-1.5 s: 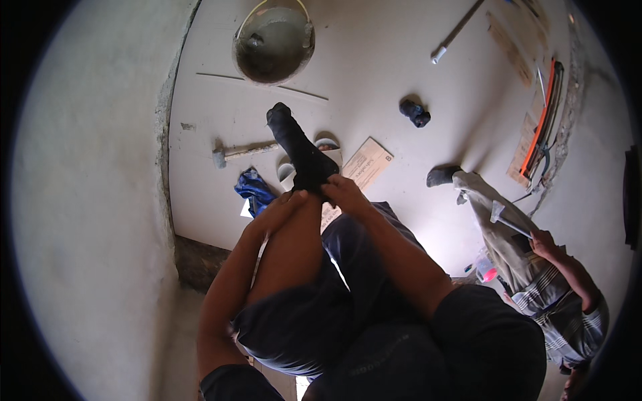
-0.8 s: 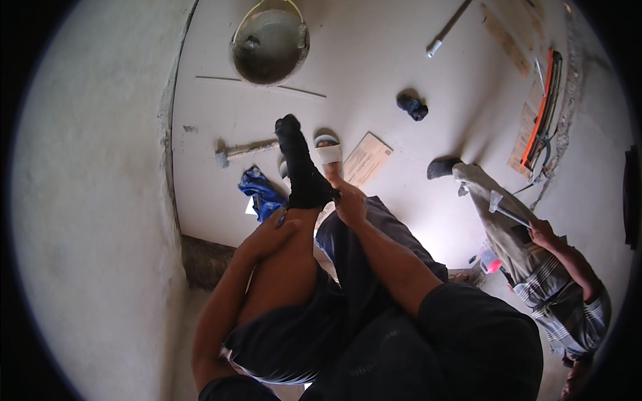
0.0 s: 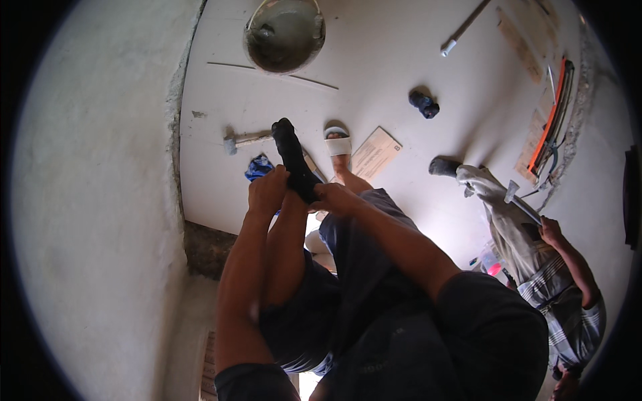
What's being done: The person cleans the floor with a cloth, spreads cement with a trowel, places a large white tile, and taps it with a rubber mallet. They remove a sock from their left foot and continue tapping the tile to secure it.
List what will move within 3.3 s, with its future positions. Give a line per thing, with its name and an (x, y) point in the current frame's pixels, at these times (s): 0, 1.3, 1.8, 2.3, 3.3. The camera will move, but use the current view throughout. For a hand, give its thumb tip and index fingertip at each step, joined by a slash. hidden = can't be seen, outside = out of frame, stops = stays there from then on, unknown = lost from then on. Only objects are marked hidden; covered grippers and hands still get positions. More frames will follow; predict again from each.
black sock: (294, 160) (362, 124) (385, 63) (487, 77) (460, 96)
left hand: (288, 178)/(280, 178) (346, 168)/(334, 157) (344, 151)/(335, 138) (273, 208)/(271, 207) (351, 281)/(356, 277)
right hand: (312, 209)/(321, 199) (388, 115)/(383, 109) (404, 69)/(407, 67) (485, 108)/(489, 97) (449, 119)/(456, 118)

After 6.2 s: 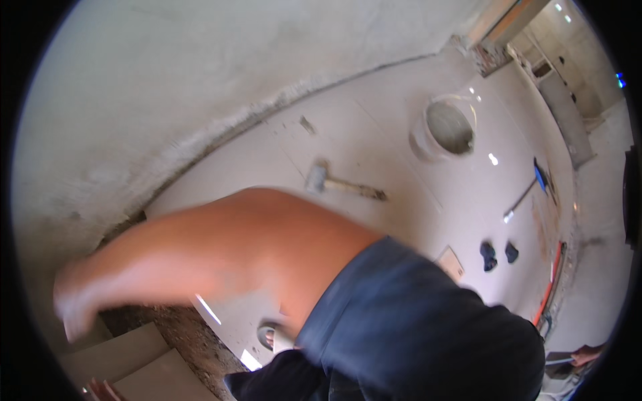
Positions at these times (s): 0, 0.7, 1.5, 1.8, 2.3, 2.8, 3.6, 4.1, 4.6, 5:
rubber mallet with wooden handle: (339, 185) (350, 195) (362, 205) (326, 161) (273, 152) (279, 158) (327, 142) (308, 150) (282, 157) (286, 152)
right hand: (102, 278)/(103, 254) (279, 198)/(283, 188) (382, 228)/(388, 223) (349, 191)/(352, 186) (292, 175)/(300, 171) (301, 181)/(311, 180) (336, 174)/(342, 180) (324, 181)/(332, 184) (305, 175)/(319, 174) (311, 176)/(323, 175)

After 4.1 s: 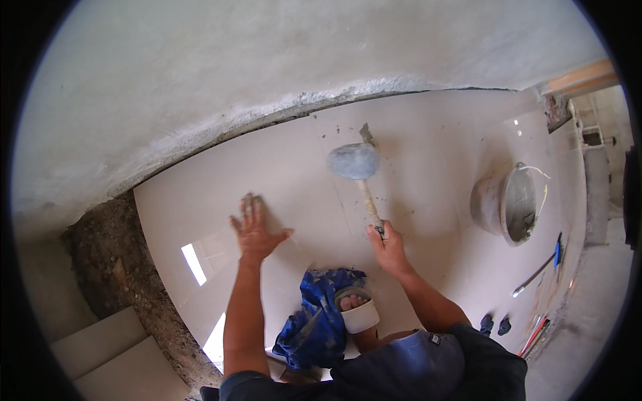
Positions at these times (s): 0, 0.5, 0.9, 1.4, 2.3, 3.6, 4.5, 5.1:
rubber mallet with wooden handle: (362, 184) (325, 178) (333, 172) (342, 204) (340, 221) (389, 191) (338, 217) (253, 238)
left hand: (295, 233)/(263, 196) (284, 238)/(255, 201) stops
right hand: (368, 230)/(375, 231) (347, 210)/(362, 211) (353, 214)/(367, 213) (367, 233)/(379, 231) (351, 248)/(364, 247) (389, 228)/(393, 237) (347, 243)/(361, 241) (275, 260)/(285, 252)

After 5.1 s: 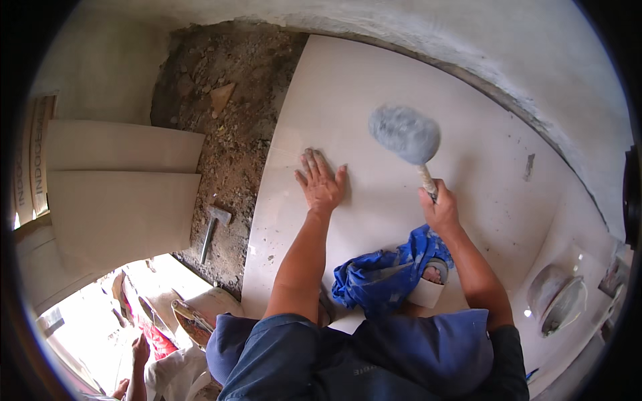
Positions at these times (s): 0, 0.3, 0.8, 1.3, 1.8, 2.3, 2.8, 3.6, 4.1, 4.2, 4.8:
rubber mallet with wooden handle: (417, 158) (366, 132) (367, 67) (385, 92) (489, 156) (499, 167) (503, 183) (486, 195) (460, 315) stops
left hand: (343, 167)/(314, 151) (345, 168)/(317, 152) (366, 146)/(338, 108) (362, 148)/(335, 109) (409, 184)/(427, 140) (408, 182)/(425, 139) (405, 184)/(423, 138) (402, 179)/(421, 137) (400, 256)/(408, 233) (394, 278)/(404, 259) (403, 216)/(398, 184)
right hand: (423, 191)/(432, 191) (391, 169)/(404, 170) (384, 117)/(398, 122) (397, 135)/(412, 143) (472, 195)/(477, 204) (481, 201)/(484, 212) (482, 206)/(483, 215) (469, 235)/(474, 245) (448, 326)/(455, 328) (475, 317)/(482, 319) (508, 290)/(513, 292)

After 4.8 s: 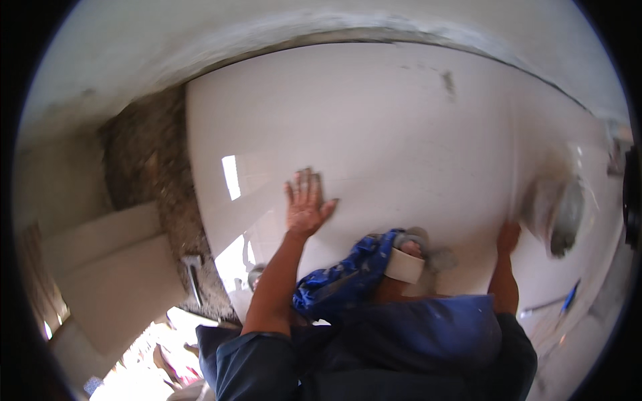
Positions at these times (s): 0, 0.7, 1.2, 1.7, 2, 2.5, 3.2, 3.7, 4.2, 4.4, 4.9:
blue cloth: (346, 278) (346, 278) (346, 278) (342, 298) (322, 319) stops
long thin white strip: (514, 185) (588, 290) (364, 164) (350, 179) (351, 169) (359, 176) (356, 175) (351, 176) (344, 175) (339, 177) (406, 198)
left hand: (334, 202)/(315, 174) (219, 191)/(206, 185) (217, 188)/(210, 185) (324, 331)/(336, 316) (297, 266)/(299, 260) (254, 191)/(246, 173) (299, 257)/(303, 250) (260, 187)/(256, 171) (266, 196)/(269, 183) (268, 201)/(271, 189) (267, 199)/(267, 182)
right hand: (504, 224)/(511, 223) (569, 297)/(565, 290) (382, 223)/(380, 226) (357, 192)/(362, 201) (362, 184)/(373, 187) (397, 189)/(406, 199) (399, 190)/(408, 198) stops

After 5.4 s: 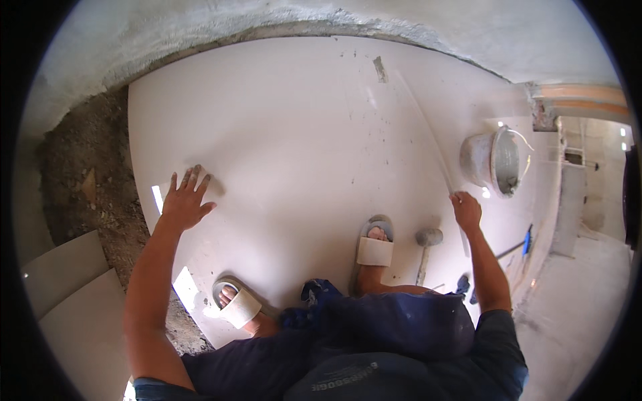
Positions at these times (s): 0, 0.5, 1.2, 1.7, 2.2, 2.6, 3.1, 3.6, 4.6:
rubber mallet with wooden handle: (426, 251) (426, 251) (425, 253) (421, 146) (270, 120) (292, 126) (282, 129) (220, 138) (151, 178)
long thin white strip: (441, 165) (445, 152) (449, 167) (449, 167) (449, 167) (449, 167) (449, 167) hidden hidden
left hand: (215, 201)/(207, 172) (258, 164)/(219, 164) (255, 167)/(210, 165) (268, 166)/(225, 132) (261, 170)/(221, 135) (267, 167)/(225, 134) (268, 165)/(229, 134) (222, 184)/(190, 172) unknown
right hand: (452, 196)/(456, 195) (443, 195)/(442, 198) (410, 273)/(421, 270) (422, 199)/(422, 198) (275, 175)/(285, 173) (291, 178)/(301, 172) (294, 180)/(306, 178) (258, 174)/(266, 164) (192, 188)/(208, 180)

